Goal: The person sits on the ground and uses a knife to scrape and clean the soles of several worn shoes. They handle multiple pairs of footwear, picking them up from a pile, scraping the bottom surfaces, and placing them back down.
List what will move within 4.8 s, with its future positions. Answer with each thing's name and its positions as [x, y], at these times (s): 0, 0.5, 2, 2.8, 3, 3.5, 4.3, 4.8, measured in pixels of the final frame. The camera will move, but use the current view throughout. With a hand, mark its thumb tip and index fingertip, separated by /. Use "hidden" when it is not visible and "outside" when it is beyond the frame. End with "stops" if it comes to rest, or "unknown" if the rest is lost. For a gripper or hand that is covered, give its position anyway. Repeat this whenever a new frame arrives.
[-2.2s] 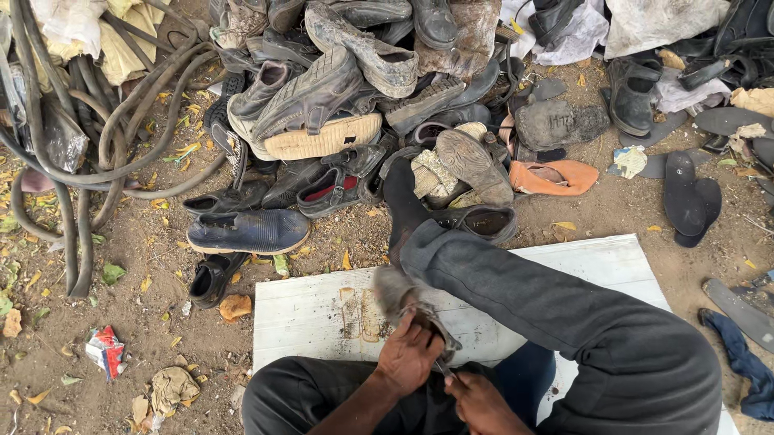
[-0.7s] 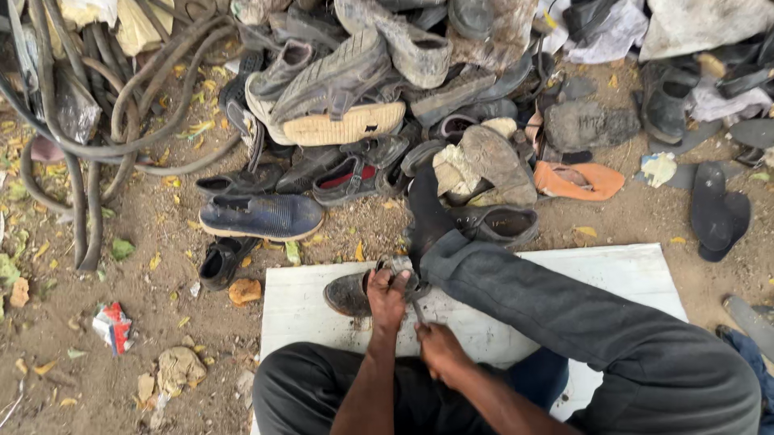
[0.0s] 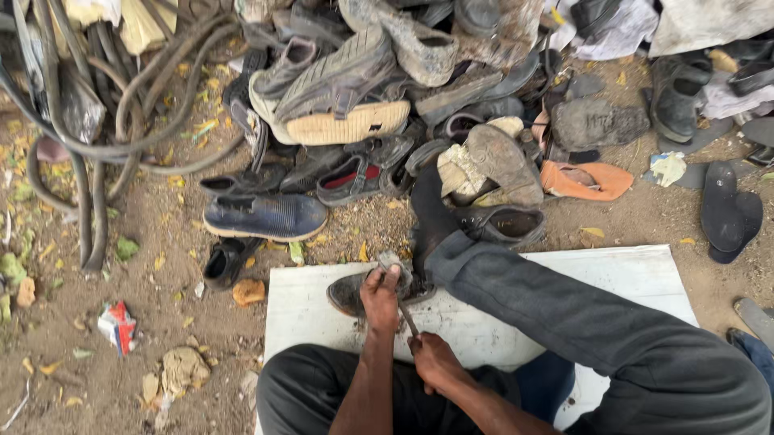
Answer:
knife with pink handle: [410, 324] [434, 309] [410, 348] [432, 330] [438, 326] [444, 352] [443, 369] [436, 384]
dusty grey-black shoe with brown insole: [373, 291] [391, 295] [400, 293] [402, 294] [407, 297] [422, 303] [423, 306] [429, 313]
left hand: [395, 269]/[397, 267] [414, 290]/[404, 274] [400, 275]/[400, 274] [407, 317]/[392, 305] [423, 319]/[408, 315] [437, 319]/[431, 316] [439, 315]/[438, 322] [427, 308]/[431, 312]
right hand: [413, 343]/[414, 351] [439, 323]/[446, 328] [414, 364]/[416, 380] [427, 343]/[430, 357] [438, 333]/[439, 348] [442, 356]/[449, 375] [441, 377]/[445, 397] [424, 384]/[423, 397]

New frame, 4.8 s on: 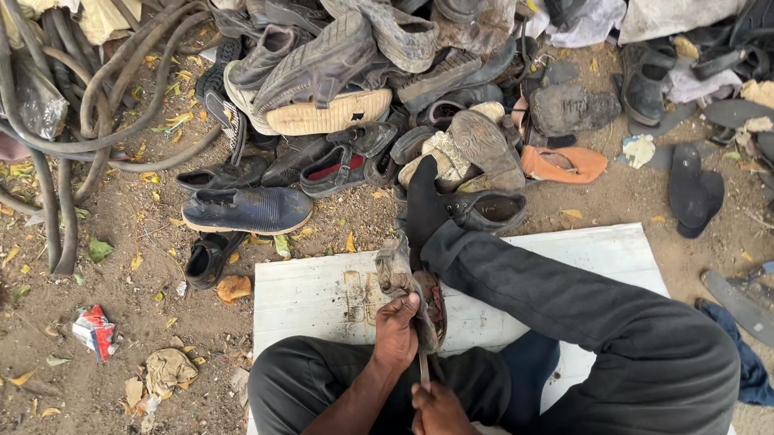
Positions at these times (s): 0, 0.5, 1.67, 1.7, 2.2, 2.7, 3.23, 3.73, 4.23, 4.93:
knife with pink handle: [424, 369] [443, 327] hidden hidden [437, 327] [415, 315] [451, 308] [434, 294] [416, 298] [407, 305]
dusty grey-black shoe with brown insole: [415, 298] [401, 312] [414, 320] [415, 322] [415, 317] [415, 317] [415, 317] [385, 310] hidden hidden
black lace-up shoe: [385, 155] [385, 155] [385, 155] [385, 155] [385, 155] [385, 155] [385, 155] [385, 155] [385, 155] [362, 151]
left hand: [413, 294]/[417, 298] [392, 310]/[384, 316] [386, 375]/[377, 368] [387, 380]/[376, 373] [356, 336]/[344, 324] [334, 279]/[336, 269] [458, 251]/[443, 246] [361, 330]/[364, 323] [193, 215]/[195, 212] [365, 178]/[356, 176]
right hand: [413, 370]/[413, 382] [445, 349]/[444, 330] [429, 368]/[428, 369] [430, 371]/[429, 372] [456, 353]/[445, 339] [432, 338]/[423, 320] [456, 330]/[448, 303] [446, 321]/[440, 297] [433, 321]/[429, 303] [424, 327]/[418, 304]

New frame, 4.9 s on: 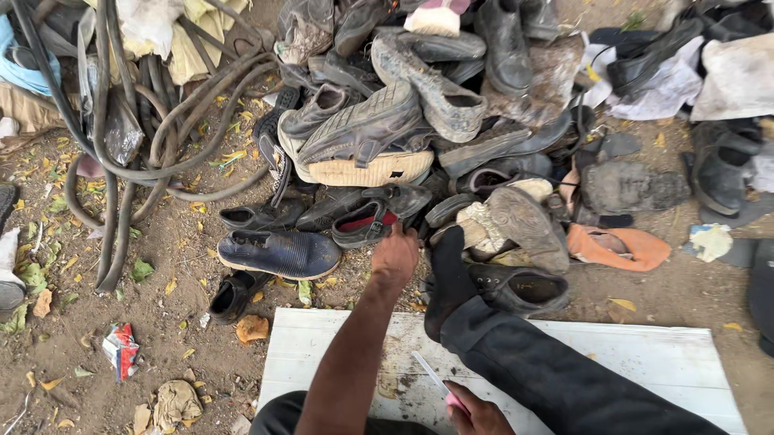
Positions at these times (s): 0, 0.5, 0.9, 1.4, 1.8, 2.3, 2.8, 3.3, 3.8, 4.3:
knife with pink handle: [438, 381] [445, 375] [447, 402] [430, 401] [436, 402] [424, 392] [419, 386] [411, 390] [408, 385] [435, 432]
black lace-up shoe: [414, 220] [375, 333] [370, 334] [414, 340] [407, 348] [408, 348] [407, 344] [408, 352] [417, 347] [436, 379]
left hand: [413, 242]/[404, 237] [336, 375]/[337, 364] [363, 365]/[353, 344] [403, 363]/[401, 354] [399, 377]/[397, 367] [395, 369]/[398, 365] [399, 368]/[396, 367] [402, 364]/[400, 356] [407, 365]/[401, 353] [436, 384]/[432, 377]
right hand: [453, 411]/[449, 381] [456, 409]/[455, 384] outside/[459, 410] outside/[450, 412] [443, 420]/[444, 399] [433, 415]/[438, 400] [432, 424]/[434, 396] [417, 393]/[411, 404] [402, 405]/[397, 409] outside

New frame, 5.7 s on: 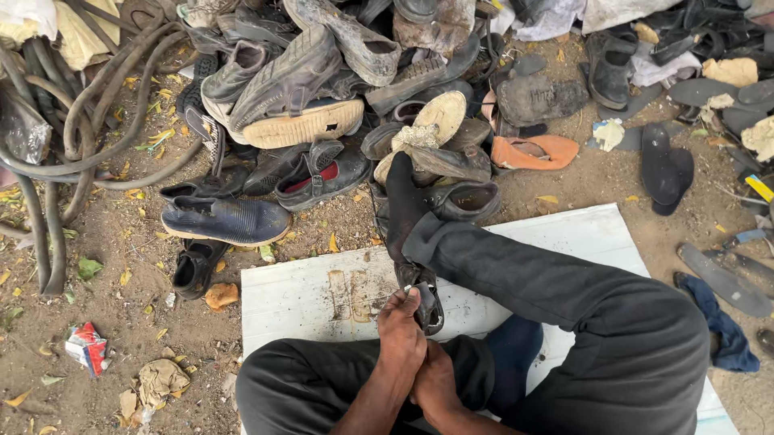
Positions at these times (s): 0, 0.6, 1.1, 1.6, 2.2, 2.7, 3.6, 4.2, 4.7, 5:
knife with pink handle: hidden [425, 357] [445, 353] [408, 292] [412, 292] [403, 321] [407, 298] [405, 319] [397, 332] [397, 348]
black lace-up shoe: [420, 298] [425, 308] [412, 301] [349, 307] [362, 301] [365, 297] [381, 299] stops
left hand: [413, 293]/[413, 296] [419, 327]/[429, 313] [424, 348]/[423, 339] [390, 281]/[388, 273] [396, 277]/[395, 271] [388, 275]/[388, 268] [395, 291]/[385, 286] [393, 282]/[389, 277] [387, 279]/[388, 281] [384, 278]/[383, 279]
right hand: [415, 354]/[409, 358] [422, 373]/[415, 375] [448, 365]/[452, 376] [412, 297]/[417, 306] [413, 306]/[419, 317] [406, 326]/[404, 333] [408, 309]/[410, 319] [406, 323]/[409, 333] [398, 341]/[401, 351] [404, 364]/[409, 372]

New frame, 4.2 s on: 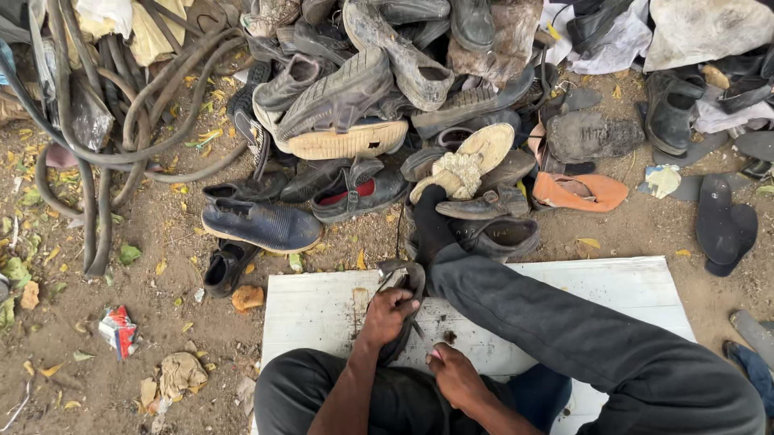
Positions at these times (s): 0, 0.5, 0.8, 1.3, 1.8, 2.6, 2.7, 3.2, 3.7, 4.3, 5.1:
knife with pink handle: [423, 340] [414, 351] [412, 369] [436, 348] [454, 336] [447, 354] [445, 353] [435, 379] [419, 367] hidden hidden
black lace-up shoe: [399, 311] [399, 309] [399, 310] [416, 311] [428, 300] [421, 310] [419, 305] [420, 310] [421, 309] [410, 320] [403, 321]
left hand: [416, 300]/[412, 294] [411, 296]/[411, 298] [407, 295]/[406, 296] [414, 308]/[400, 295] [437, 308]/[423, 297] [422, 292]/[426, 289] [420, 291]/[423, 285] [399, 285]/[411, 280] [389, 286]/[403, 283] [405, 297]/[394, 283] [396, 299]/[390, 296]
right hand: [424, 344]/[426, 354] [414, 361]/[416, 372] [418, 386]/[422, 395] [436, 360]/[437, 368] [454, 345]/[455, 351] [443, 365]/[447, 370] [442, 367]/[444, 373] [426, 386]/[425, 394] [413, 381]/[408, 385] [435, 326]/[430, 309] [424, 321]/[415, 304]

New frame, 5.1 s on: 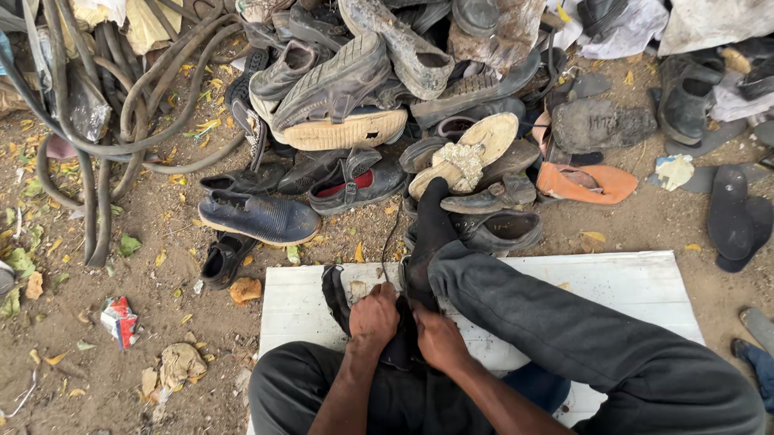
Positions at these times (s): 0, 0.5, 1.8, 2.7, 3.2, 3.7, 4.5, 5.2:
knife with pink handle: hidden hidden [436, 339] [441, 340] [449, 317] [427, 319] [434, 312] [415, 314]
black lace-up shoe: [399, 324] [413, 334] [422, 333] [425, 326] [419, 326] hidden hidden hidden
black strap shoe with red lining: [357, 185] [357, 185] [357, 185] [357, 185] [357, 185] [357, 185] [366, 297] [379, 289]
left hand: [392, 300]/[387, 298] [383, 305]/[378, 298] [409, 334]/[400, 300] [578, 309]/[567, 278] [404, 329]/[402, 331] [289, 218]/[283, 208] [368, 320]/[360, 305] [394, 309]/[379, 304]
right hand: [420, 324]/[412, 306] [427, 357]/[416, 340] [446, 353]/[438, 338] [467, 355]/[461, 337] [467, 344]/[462, 323] [449, 345]/[442, 322] [447, 341]/[445, 317] [423, 331]/[417, 310]

